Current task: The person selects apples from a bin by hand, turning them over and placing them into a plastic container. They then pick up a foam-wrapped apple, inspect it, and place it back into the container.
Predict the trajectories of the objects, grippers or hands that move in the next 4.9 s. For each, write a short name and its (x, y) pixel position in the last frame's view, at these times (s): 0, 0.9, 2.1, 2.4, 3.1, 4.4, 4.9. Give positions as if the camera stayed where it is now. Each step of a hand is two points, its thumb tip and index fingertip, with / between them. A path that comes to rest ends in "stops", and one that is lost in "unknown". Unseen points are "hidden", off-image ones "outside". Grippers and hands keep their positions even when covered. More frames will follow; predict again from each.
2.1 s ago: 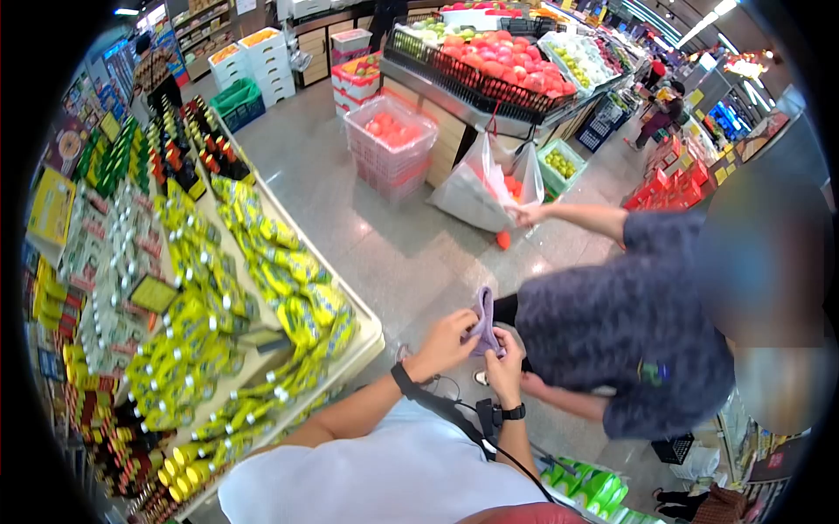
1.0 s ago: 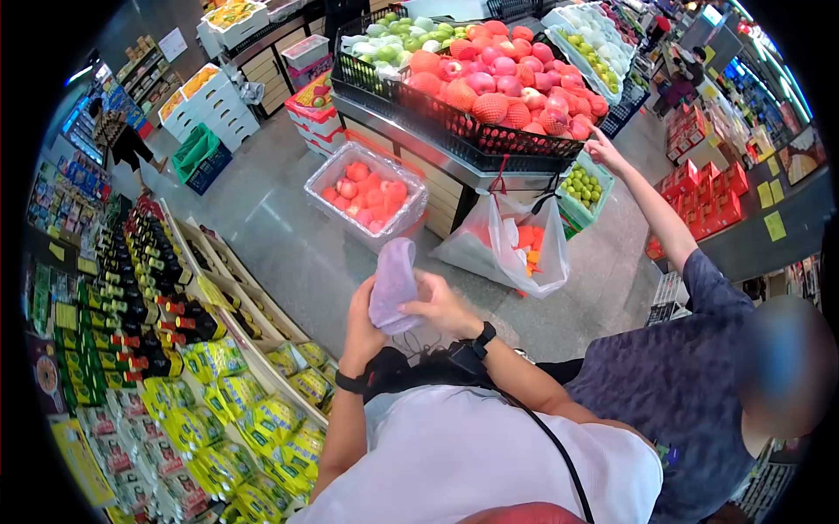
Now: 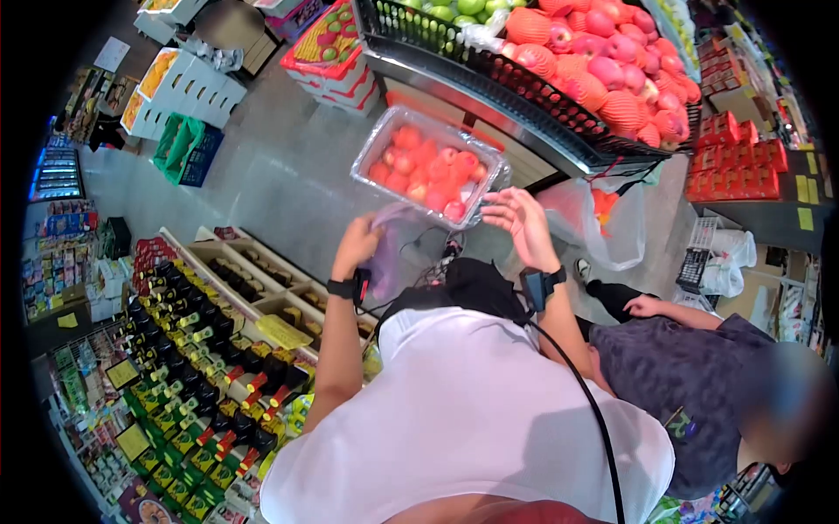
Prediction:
purple cloth: (387, 246) (358, 173) (366, 149) (370, 157) stops
red apple: hidden (437, 200) (437, 200) (437, 200) (435, 202) (534, 50) (560, 38)
left hand: (383, 225)/(384, 221) (357, 154)/(365, 153) (375, 156)/(377, 138) (410, 187)/(414, 172) (449, 205)/(446, 192) (529, 45)/(535, 22) (548, 30)/(554, 10)
right hand: (515, 190)/(504, 190) (518, 189)/(506, 191) (454, 275)/(451, 279) (445, 292)/(442, 297) (473, 325)/(466, 329) (528, 55)/(553, 47) (557, 55)/(576, 51)

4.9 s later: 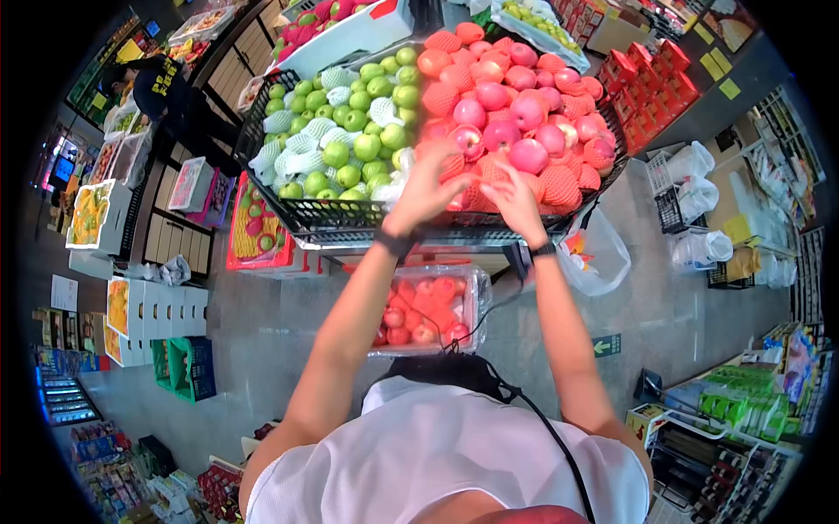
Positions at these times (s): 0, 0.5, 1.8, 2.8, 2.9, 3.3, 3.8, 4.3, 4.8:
red apple: (459, 334) (459, 334) (459, 328) (434, 115) (437, 111) (437, 116) stops
left hand: (468, 177)/(462, 147) (428, 332)/(430, 320) (466, 334)/(455, 321) (449, 119)/(418, 104) (454, 123)/(426, 104) (446, 162)/(428, 133) (419, 303)/(402, 268) (401, 325)/(400, 308) (388, 331)/(386, 316)
right hand: (484, 186)/(496, 163) (485, 337)/(495, 325) (469, 333)/(471, 336) (510, 331)/(505, 326) (521, 336)/(518, 331) (542, 346)/(537, 346) (461, 291)/(456, 289) (413, 304)/(414, 302) (464, 381)/(474, 380)

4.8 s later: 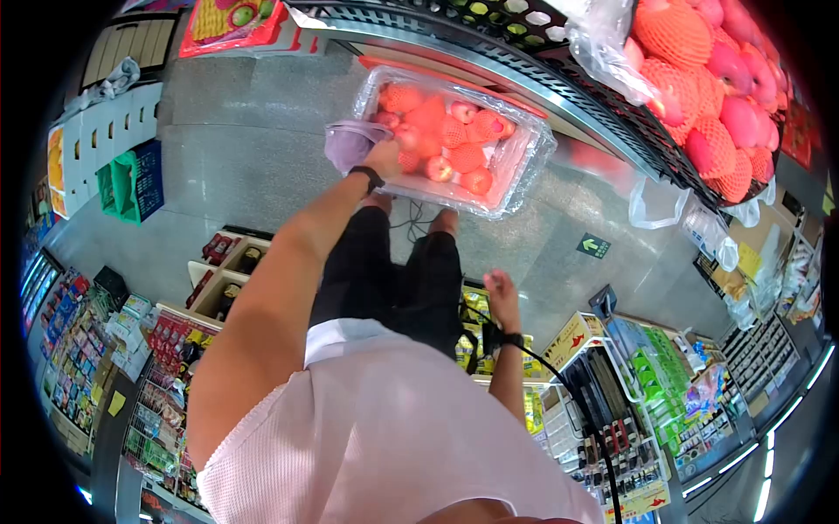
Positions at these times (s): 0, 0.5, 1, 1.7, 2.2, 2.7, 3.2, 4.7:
red-yellow apple: (406, 136) (406, 135) (414, 146) (576, 240) (617, 254) (570, 241) (583, 271) (595, 256)
left hand: (399, 161)/(401, 138) (414, 139)/(407, 119) (435, 175)/(432, 141) (555, 266)/(606, 213) (592, 299)/(630, 238) (573, 260)/(589, 211) (572, 337)/(640, 297) (599, 323)/(621, 258)
right hand: (486, 274)/(493, 270) (457, 301)/(458, 300) (463, 292)/(463, 291) (584, 243)/(573, 217) (638, 275)/(626, 233) (568, 295)/(621, 235) (609, 284)/(603, 234) (597, 320)/(639, 257)

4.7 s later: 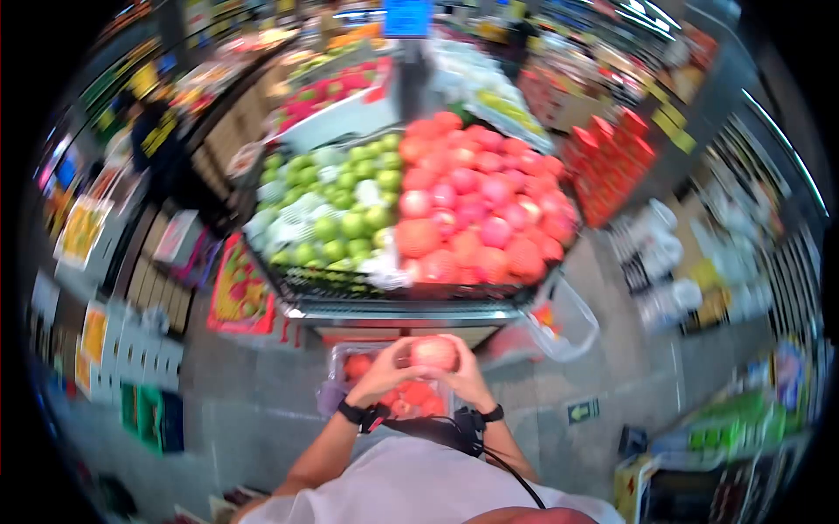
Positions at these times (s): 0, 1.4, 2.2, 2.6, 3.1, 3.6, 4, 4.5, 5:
red-yellow apple: (433, 355) (431, 360) (454, 236) stops
left hand: (425, 365)/(425, 339) (436, 371)/(437, 340) (439, 274)/(465, 283) (399, 346)/(399, 341) (377, 398)/(371, 391) (383, 415)/(372, 395) (378, 402)/(372, 395) (383, 412)/(371, 396) (383, 411)/(373, 396)
right hand: (427, 367)/(440, 335) (438, 379)/(456, 343) (467, 377)/(469, 362) (452, 372)/(452, 358) (437, 393)/(440, 383) (448, 460)/(457, 456) (440, 464)/(451, 457) (436, 466)/(447, 460) (435, 479)/(447, 474)

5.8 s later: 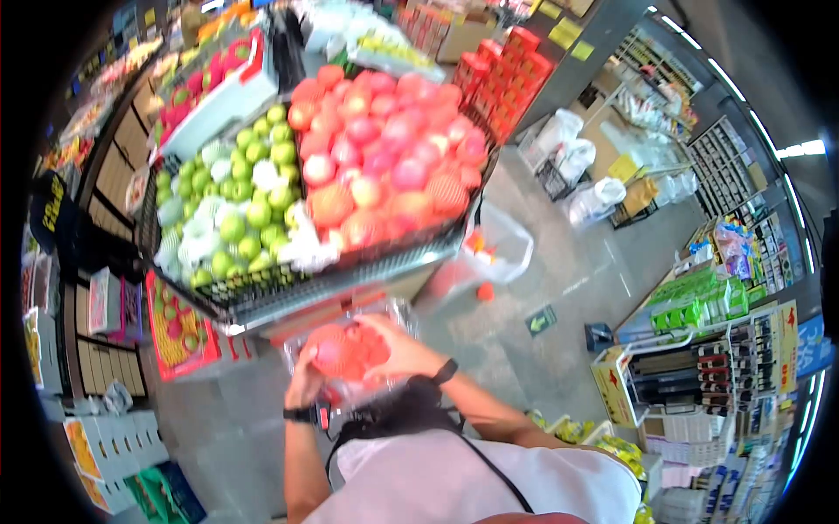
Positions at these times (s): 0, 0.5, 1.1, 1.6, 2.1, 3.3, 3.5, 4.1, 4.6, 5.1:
apple in orange foam net: (336, 352) (400, 322) (425, 321) (345, 340) (312, 340) (383, 332) (377, 333) (413, 321) (409, 321) (407, 332)
left hand: (312, 344)/(326, 330) (362, 302)/(394, 306) (421, 316)/(413, 297) (323, 319)/(343, 313) (284, 324)/(302, 312) (359, 308)/(376, 302) (355, 309)/(369, 303) (406, 303)/(404, 290) (400, 305)/(400, 289) (408, 330)/(395, 297)
right hand: (370, 373)/(360, 316) (393, 349)/(399, 294) (428, 314)/(423, 294) (387, 333)/(385, 302) (408, 320)/(404, 303) (397, 353)/(405, 296) (390, 352)/(394, 299) (415, 314)/(421, 290) (410, 318)/(418, 290) (414, 335)/(412, 294)

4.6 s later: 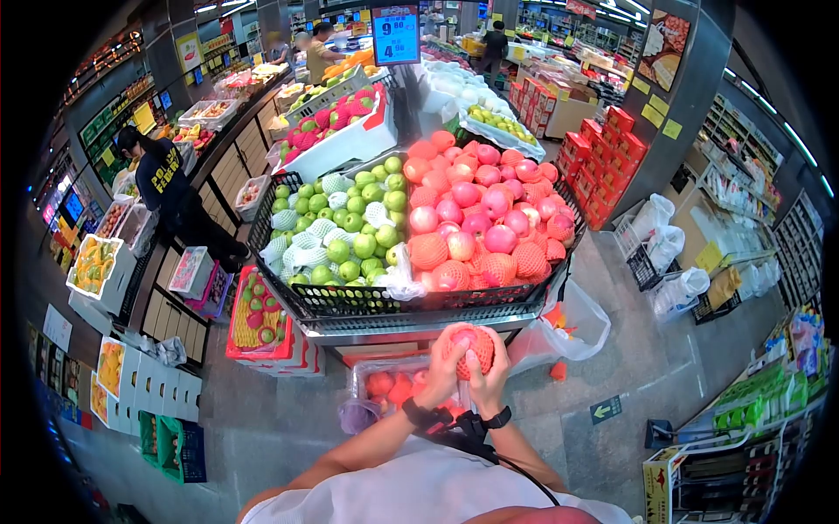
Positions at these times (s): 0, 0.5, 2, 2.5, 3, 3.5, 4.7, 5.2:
apple in orange foam net: (468, 351) (461, 354) (530, 388) (503, 398) (490, 382) (468, 369) (383, 412) hidden
left hand: (465, 338)/(469, 327) (464, 354)/(461, 327) (528, 403)/(524, 354) (500, 410)/(496, 362) (489, 388)/(484, 348) (471, 347)/(460, 345) (380, 397)/(386, 403) (407, 421)/(407, 428)
right hand: (470, 348)/(483, 329) (468, 358)/(476, 327) (537, 400)/(543, 352) (508, 412)/(518, 359) (498, 393)/(502, 349) (483, 352)/(473, 348) (506, 361)/(490, 372) (511, 380)/(497, 390)

